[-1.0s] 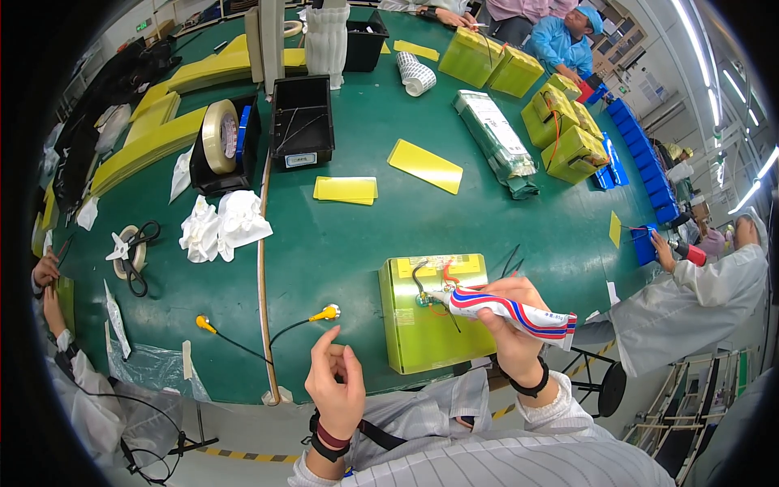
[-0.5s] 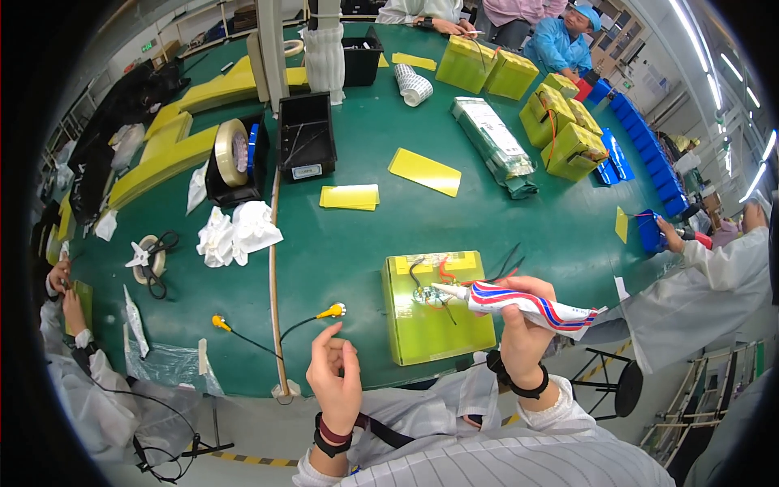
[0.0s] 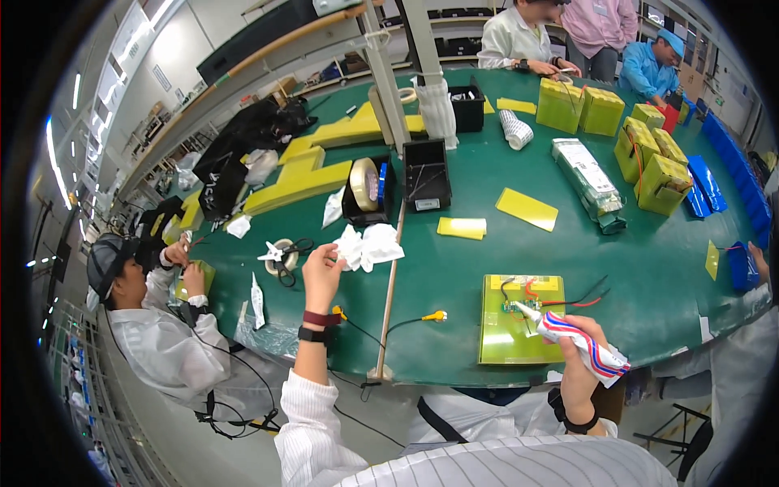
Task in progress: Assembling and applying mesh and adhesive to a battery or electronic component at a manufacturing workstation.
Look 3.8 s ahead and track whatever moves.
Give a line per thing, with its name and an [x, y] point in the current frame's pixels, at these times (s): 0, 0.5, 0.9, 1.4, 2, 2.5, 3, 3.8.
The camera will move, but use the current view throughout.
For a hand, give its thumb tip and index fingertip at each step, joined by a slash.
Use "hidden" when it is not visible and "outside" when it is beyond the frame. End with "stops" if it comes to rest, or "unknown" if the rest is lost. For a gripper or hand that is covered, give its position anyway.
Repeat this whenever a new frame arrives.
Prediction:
white adhesive tube with red and blue stripes: [577, 342] [556, 353] [543, 355] [539, 369] [543, 372] [554, 357] [559, 363] [341, 303]
crumpled white tissue: [351, 248] [392, 280] [455, 347] [461, 348] [457, 353] [452, 363] [336, 246] [339, 240]
left hand: [343, 263]/[335, 249] [375, 299]/[371, 280] [430, 356]/[440, 326] [449, 354]/[441, 348] [437, 362]/[448, 355] [438, 365]/[436, 348] [333, 260]/[326, 241] [346, 301]/[337, 278]
right hand: [559, 339]/[566, 322] [534, 353]/[539, 334] [529, 357]/[523, 334] [515, 371]/[515, 350] [522, 373]/[518, 355] [552, 354]/[536, 343] [555, 357]/[543, 346] [494, 385]/[493, 355]

